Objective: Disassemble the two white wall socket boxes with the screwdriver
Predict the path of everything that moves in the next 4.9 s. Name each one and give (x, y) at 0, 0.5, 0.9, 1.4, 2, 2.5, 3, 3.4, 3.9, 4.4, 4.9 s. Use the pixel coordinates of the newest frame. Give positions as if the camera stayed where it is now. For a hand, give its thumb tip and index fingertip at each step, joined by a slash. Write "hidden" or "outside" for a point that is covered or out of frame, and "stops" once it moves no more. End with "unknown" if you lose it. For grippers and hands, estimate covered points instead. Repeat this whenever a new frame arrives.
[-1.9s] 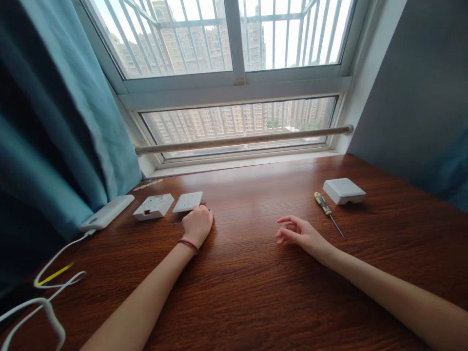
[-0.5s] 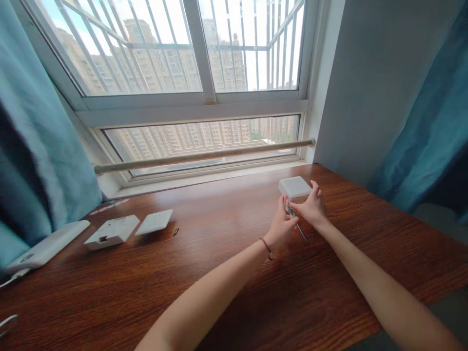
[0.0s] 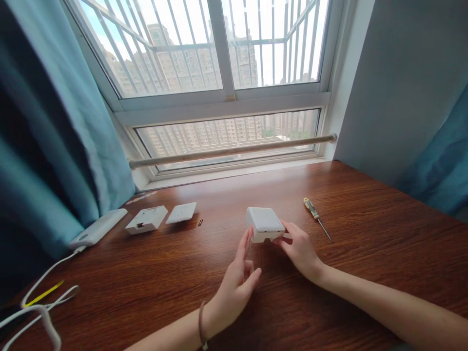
white switch box with dark inner mechanism: (265, 224) (259, 237) (258, 239) (258, 238) (258, 238) (260, 239) (261, 243) (262, 244) (264, 244) (263, 244) (260, 245)
yellow and black screwdriver: (315, 214) (315, 214) (315, 214) (315, 214) (315, 214) (315, 214) (315, 214) (312, 209) (295, 211) (293, 219) (291, 228)
white square trim frame: (265, 219) (252, 228) (249, 230) (249, 227) (268, 205) (273, 212) stops
white rocker cover: hidden (264, 228) (264, 231) (264, 231) (264, 231) (265, 234) (265, 238) (266, 238) (267, 237) (265, 237) (262, 239)
white rocker cover: hidden (253, 230) (252, 231) (252, 232) (252, 232) (253, 235) (255, 240) (255, 241) (257, 241) (256, 241) (253, 242)
left hand: (260, 268)/(249, 232) (252, 285)/(242, 245) (250, 276)/(240, 241) (246, 264)/(237, 234) (249, 257)/(242, 226) (261, 252)/(253, 224) (263, 258)/(256, 228) (265, 251)/(260, 227) stops
right hand: (278, 238)/(275, 222) (274, 248)/(274, 240) (273, 253)/(274, 239) (276, 244)/(267, 231) (290, 218)/(284, 215) (292, 220)/(288, 222) (300, 211)/(298, 208) (308, 201)/(310, 202) (305, 206)/(310, 201) (307, 222)/(312, 213) (296, 234)/(294, 232)

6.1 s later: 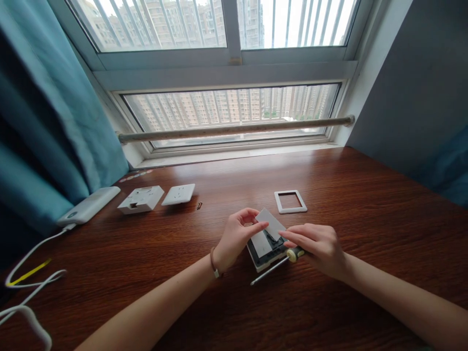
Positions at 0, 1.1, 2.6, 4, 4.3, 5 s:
white switch box with dark inner mechanism: (267, 248) (270, 236) stops
yellow and black screwdriver: (291, 256) (307, 203) (298, 220) (303, 207) stops
white rocker cover: (271, 223) (302, 196) (298, 197) stops
white rocker cover: (261, 244) (261, 233) (263, 232) (304, 200) stops
left hand: (269, 223)/(264, 219) (267, 258)/(266, 217) (270, 249)/(267, 218) (277, 258)/(270, 215) stops
right hand: (293, 245)/(280, 235) (311, 204)/(306, 201) (299, 222)/(302, 217) (306, 206)/(301, 201) (309, 206)/(301, 202) (308, 207)/(305, 202)

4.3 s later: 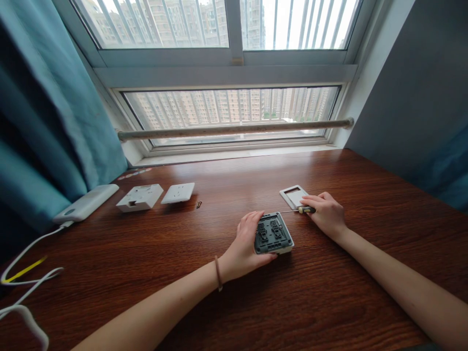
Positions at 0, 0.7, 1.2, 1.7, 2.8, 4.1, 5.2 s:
white switch box with dark inner mechanism: (273, 234) (273, 234) (272, 242) (271, 238) (266, 226) (266, 225) (264, 232)
yellow and black screwdriver: (301, 210) (304, 208) (270, 229) (226, 199) (249, 190) (246, 195) (242, 193)
left hand: (275, 257)/(269, 215) (276, 260)/(269, 215) (270, 236)/(274, 231) (237, 203)/(239, 201) (262, 198)/(258, 194) (262, 202)/(248, 196) (253, 198)/(250, 193)
right hand: (308, 207)/(300, 202) (308, 207)/(304, 202) (280, 218)/(276, 211) (280, 240)/(278, 198) (276, 243)/(271, 202) (276, 243)/(271, 205) unknown

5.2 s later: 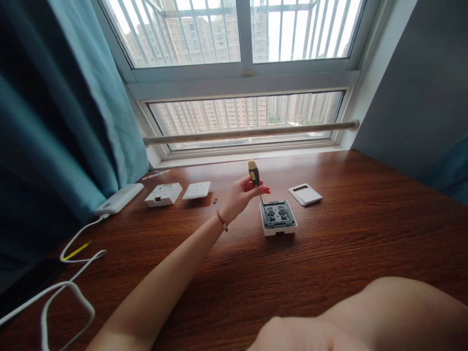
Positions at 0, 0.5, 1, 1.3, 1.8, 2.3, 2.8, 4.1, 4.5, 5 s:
left hand: (267, 188)/(264, 186) (268, 189)/(268, 183) (267, 195)/(269, 183) (268, 195)/(270, 186) (270, 196)/(264, 190) (263, 186)/(267, 177) (270, 191)/(258, 188) (261, 189)/(257, 171) (265, 189)/(259, 175) (262, 187)/(253, 176)

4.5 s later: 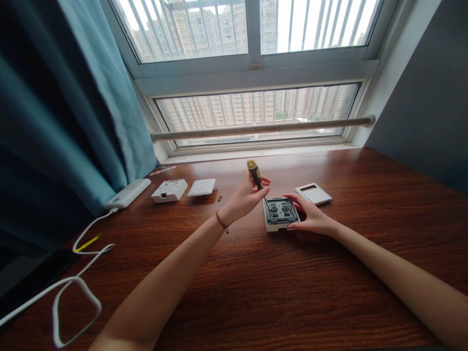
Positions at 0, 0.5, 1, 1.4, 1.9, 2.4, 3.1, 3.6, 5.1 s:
yellow and black screwdriver: (258, 184) (258, 184) (263, 183) (255, 184) (256, 186) (261, 185) (260, 184) (258, 186) (260, 200)
left hand: (272, 189)/(266, 175) (269, 187)/(260, 175) (271, 189)/(268, 177) (270, 185)/(265, 175) (271, 190)/(265, 183) (268, 190)/(267, 180) (268, 191)/(268, 182) (272, 191)/(268, 183) (272, 209)/(270, 209)

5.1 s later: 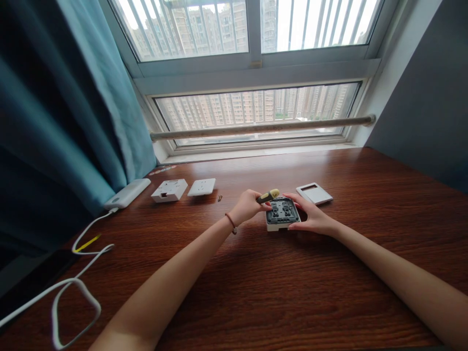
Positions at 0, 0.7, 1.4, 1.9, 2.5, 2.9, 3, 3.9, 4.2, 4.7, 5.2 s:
yellow and black screwdriver: (260, 200) (261, 200) (238, 183) (224, 190) (239, 173) (262, 175) (267, 174) (277, 184) (278, 184) (279, 184) (291, 179)
small dark screw: hidden hidden (245, 191) (240, 192) (232, 194) (227, 195) stops
left hand: (273, 209)/(271, 209) (275, 206)/(266, 207) (248, 187)/(240, 190) (228, 193)/(222, 191) (246, 176)/(248, 172) (276, 179)/(270, 176) (281, 178)/(275, 173) (288, 186)/(282, 183) (290, 188)/(284, 185) (292, 189)/(285, 185) (302, 188)/(300, 180)

